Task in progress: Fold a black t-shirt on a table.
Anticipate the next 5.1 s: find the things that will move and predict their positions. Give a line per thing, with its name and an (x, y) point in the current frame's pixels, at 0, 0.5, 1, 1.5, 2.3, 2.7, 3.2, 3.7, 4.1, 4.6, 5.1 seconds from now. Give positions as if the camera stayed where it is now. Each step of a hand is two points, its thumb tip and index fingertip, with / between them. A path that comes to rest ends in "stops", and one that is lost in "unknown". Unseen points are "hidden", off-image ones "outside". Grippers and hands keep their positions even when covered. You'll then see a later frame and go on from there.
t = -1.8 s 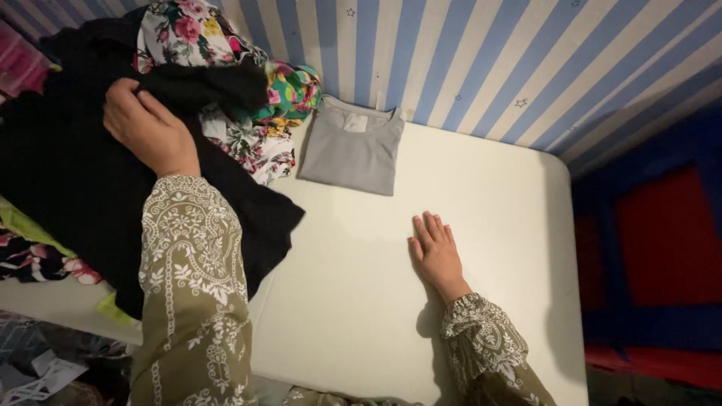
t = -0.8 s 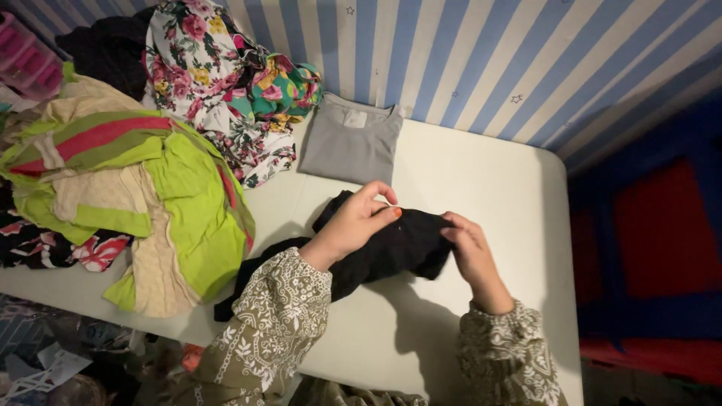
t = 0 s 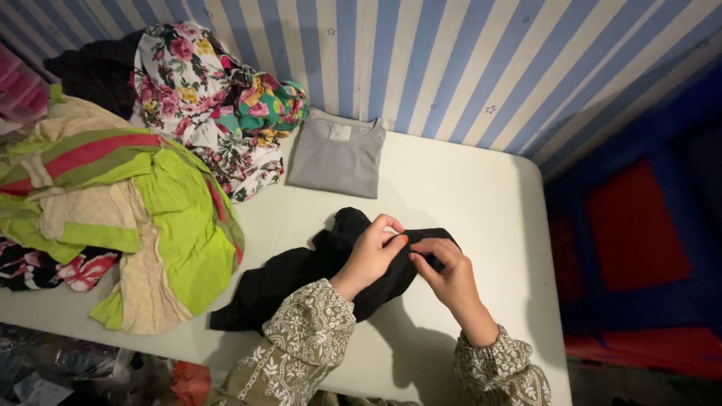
black t-shirt: (338, 265) (332, 264) (335, 267) (330, 270) (432, 283) (411, 259) (410, 251) (414, 258) (409, 259) (417, 258) (418, 261)
left hand: (403, 239)/(401, 232) (405, 245)/(404, 236) (398, 246)/(400, 235) (416, 270)/(433, 257) (376, 253)/(380, 242) (352, 272)/(351, 268) (372, 282)/(378, 283) (339, 269)/(337, 247) (317, 279)/(317, 256) (355, 247)/(357, 231) (354, 242)/(356, 227)
right hand: (413, 255)/(413, 249) (426, 259)/(425, 254) (542, 265)/(542, 267) (429, 273)/(423, 247) (566, 214)/(564, 204) (450, 259)/(451, 242) (413, 313)/(410, 300) (389, 318)/(389, 306) (413, 290)/(406, 280) (389, 317)/(386, 298) (389, 312)/(387, 298)

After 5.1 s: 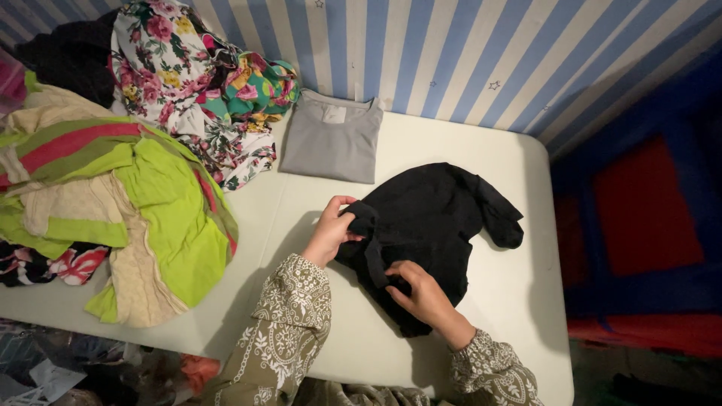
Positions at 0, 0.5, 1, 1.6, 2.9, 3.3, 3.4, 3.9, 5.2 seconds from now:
black t-shirt: (417, 235) (415, 234) (405, 238) (403, 236) (472, 147) (515, 138) (469, 156) (420, 200) (420, 187)
left hand: (352, 218)/(354, 202) (342, 212)/(340, 199) (313, 202)/(309, 212) (333, 199)/(339, 200) (396, 98)/(404, 59) (364, 88)/(403, 22) (341, 135)/(384, 103) (345, 243)/(355, 234) (403, 269)/(412, 207)
right hand: (388, 287)/(386, 273) (400, 277)/(398, 272) (570, 281)/(570, 272) (421, 257)/(419, 228) outside outside outside/(706, 170) (513, 258)/(512, 254) (426, 254)/(413, 232)

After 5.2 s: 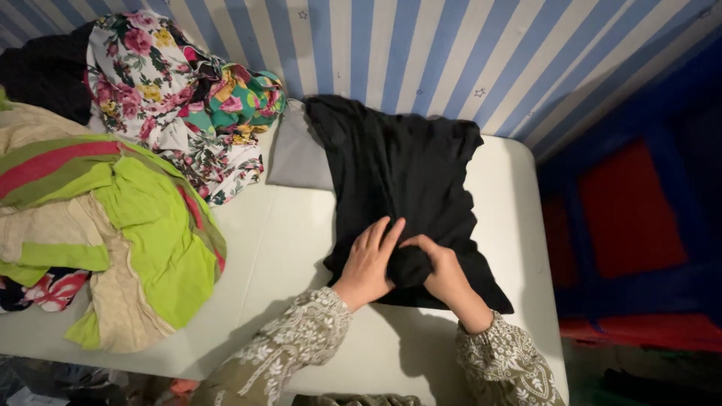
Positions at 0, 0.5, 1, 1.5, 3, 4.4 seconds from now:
black t-shirt: (406, 197) (405, 208) (410, 250) (418, 254) (420, 261) (411, 241)
left hand: (391, 279)/(399, 218) (404, 270)/(419, 243) (358, 231)/(363, 211) (356, 235)/(351, 221) (390, 251)/(376, 227) (334, 206)/(334, 197)
right hand: (414, 264)/(400, 243) (420, 262)/(411, 230) (454, 255)/(455, 234) (482, 208)/(478, 189) (517, 201)/(508, 210) (581, 204)/(595, 197)

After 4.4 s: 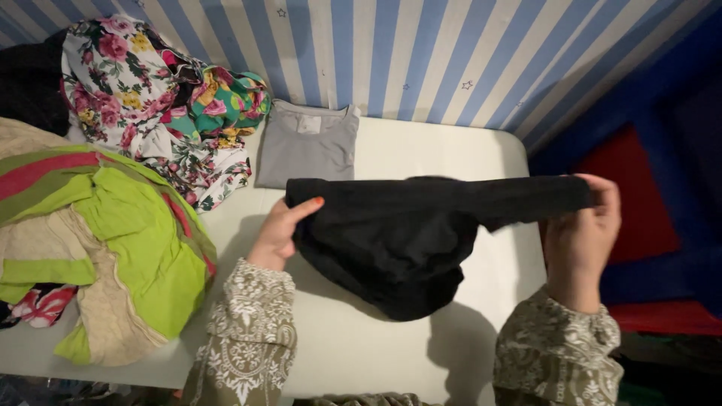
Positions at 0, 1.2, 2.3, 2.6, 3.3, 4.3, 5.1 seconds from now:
black t-shirt: (400, 235) (375, 229) (422, 206) (395, 131) (381, 232) (396, 229) (387, 246)
left hand: (322, 204)/(322, 195) (257, 226)/(246, 215) (244, 161)/(224, 143) (188, 68)/(180, 49) (248, 255)/(255, 255) (295, 163)/(296, 161) (280, 216)/(275, 212)
right hand: (565, 189)/(579, 182) (492, 221)/(494, 219) (711, 182)/(709, 173) (698, 128)/(698, 119) (537, 256)/(537, 263) (513, 203)/(512, 195) (517, 219)/(516, 210)

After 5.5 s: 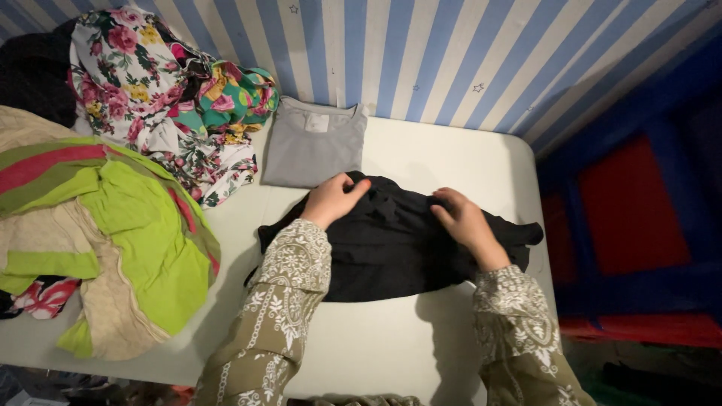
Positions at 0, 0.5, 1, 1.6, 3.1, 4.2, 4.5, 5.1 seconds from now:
left hand: (369, 182)/(353, 188) (374, 212)/(370, 207) (357, 190)/(350, 198) (369, 213)/(357, 206) (349, 240)/(329, 238) (366, 211)/(362, 200) (391, 219)/(385, 197) (340, 180)/(345, 171)
right hand: (432, 206)/(434, 193) (390, 221)/(394, 213) (443, 194)/(442, 198) (408, 234)/(409, 228) (419, 247)/(418, 230) (437, 196)/(441, 195) (413, 208)/(416, 207) (444, 205)/(442, 204)

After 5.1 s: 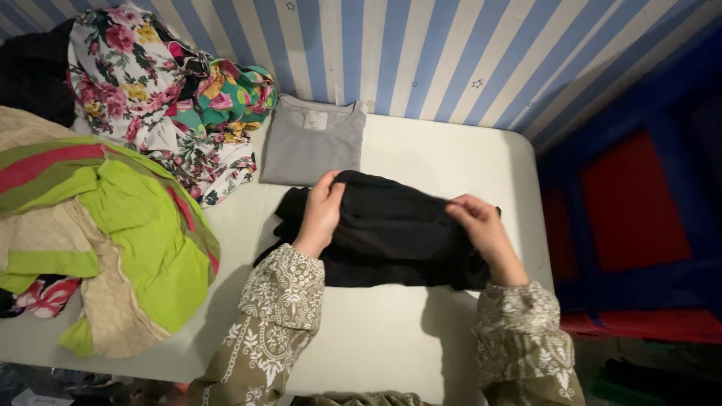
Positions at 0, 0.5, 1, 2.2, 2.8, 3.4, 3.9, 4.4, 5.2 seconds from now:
black t-shirt: (389, 231) (384, 236) (384, 240) (380, 240) (380, 240) (383, 241) (382, 241) (390, 236) (378, 244)
left hand: (343, 181)/(347, 172) (407, 232)/(416, 222) (400, 224)/(401, 219) (361, 179)/(368, 178) (400, 235)/(404, 190) (373, 201)/(377, 190) (384, 196)/(392, 193) (383, 246)/(382, 197) (438, 236)/(455, 236)
right hand: (447, 207)/(445, 207) (441, 204)/(438, 213) (442, 206)/(442, 200) (412, 257)/(413, 246) (422, 218)/(421, 224) (448, 211)/(450, 216) (410, 234)/(408, 225) (500, 187)/(501, 181) (470, 223)/(469, 218)

